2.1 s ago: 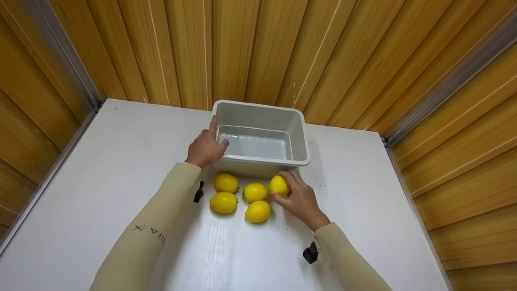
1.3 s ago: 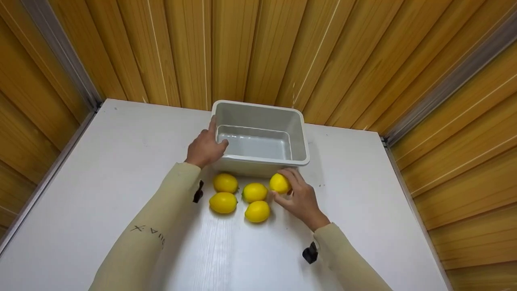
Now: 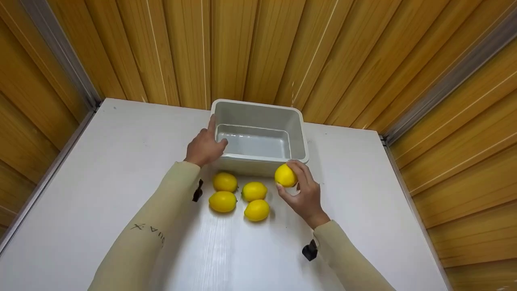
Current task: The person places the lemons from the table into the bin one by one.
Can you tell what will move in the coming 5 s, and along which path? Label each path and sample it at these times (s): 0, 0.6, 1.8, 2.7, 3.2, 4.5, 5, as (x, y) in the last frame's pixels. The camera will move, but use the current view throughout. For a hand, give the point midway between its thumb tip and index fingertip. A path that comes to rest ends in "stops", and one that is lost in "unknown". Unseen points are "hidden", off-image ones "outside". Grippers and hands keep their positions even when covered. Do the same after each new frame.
yellow lemon: (286, 175) (286, 171) (286, 166) (286, 161) (284, 159) (282, 152) (280, 148)
right hand: (287, 176) (287, 172) (286, 167) (286, 163) (284, 160) (282, 153) (279, 149)

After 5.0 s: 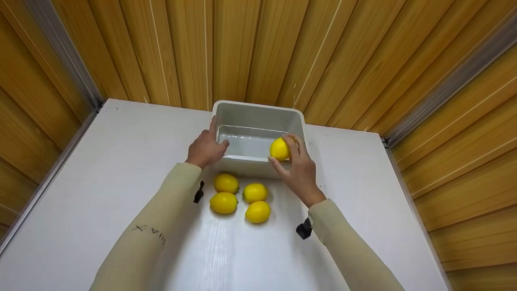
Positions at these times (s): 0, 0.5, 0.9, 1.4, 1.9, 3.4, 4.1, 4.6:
yellow lemon: (281, 149) (280, 146) (279, 146) (277, 147) (276, 148) (232, 141) stops
right hand: (280, 150) (280, 147) (277, 146) (276, 147) (275, 149) (277, 154) (274, 162) (273, 168)

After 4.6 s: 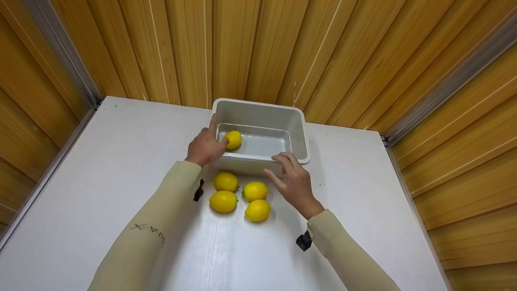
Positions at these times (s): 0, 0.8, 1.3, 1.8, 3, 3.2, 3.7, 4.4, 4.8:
right hand: (273, 167) (266, 187) (261, 199) (260, 204) (260, 212) (260, 215) stops

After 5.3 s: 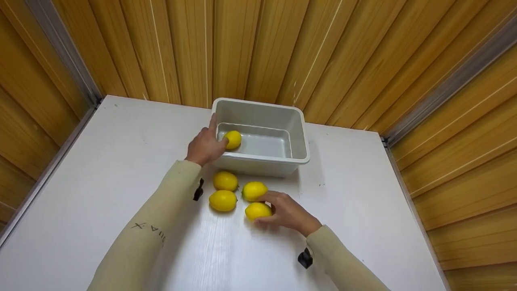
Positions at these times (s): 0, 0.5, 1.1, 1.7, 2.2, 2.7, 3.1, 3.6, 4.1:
yellow lemon: (258, 212) (259, 204) (260, 196) (264, 183) (266, 175) (268, 168) (268, 163) (270, 158) (271, 155)
right hand: (259, 215) (260, 207) (262, 199) (266, 186) (268, 177) (270, 171) (270, 166) (272, 161) (273, 158)

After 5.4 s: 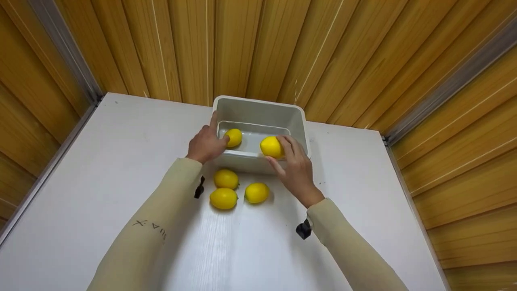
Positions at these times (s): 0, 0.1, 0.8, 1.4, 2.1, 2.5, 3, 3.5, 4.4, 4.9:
yellow lemon: (273, 147) (275, 147) (276, 142) (274, 140) (272, 137) (272, 137) (264, 146) stops

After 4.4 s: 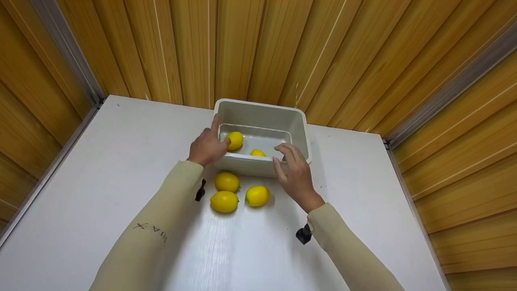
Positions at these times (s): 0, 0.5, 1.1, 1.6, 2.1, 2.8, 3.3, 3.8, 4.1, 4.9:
right hand: (278, 156) (278, 161) (272, 172) (268, 181) (261, 190) (258, 198) (259, 198) (258, 197) (259, 196) (258, 192)

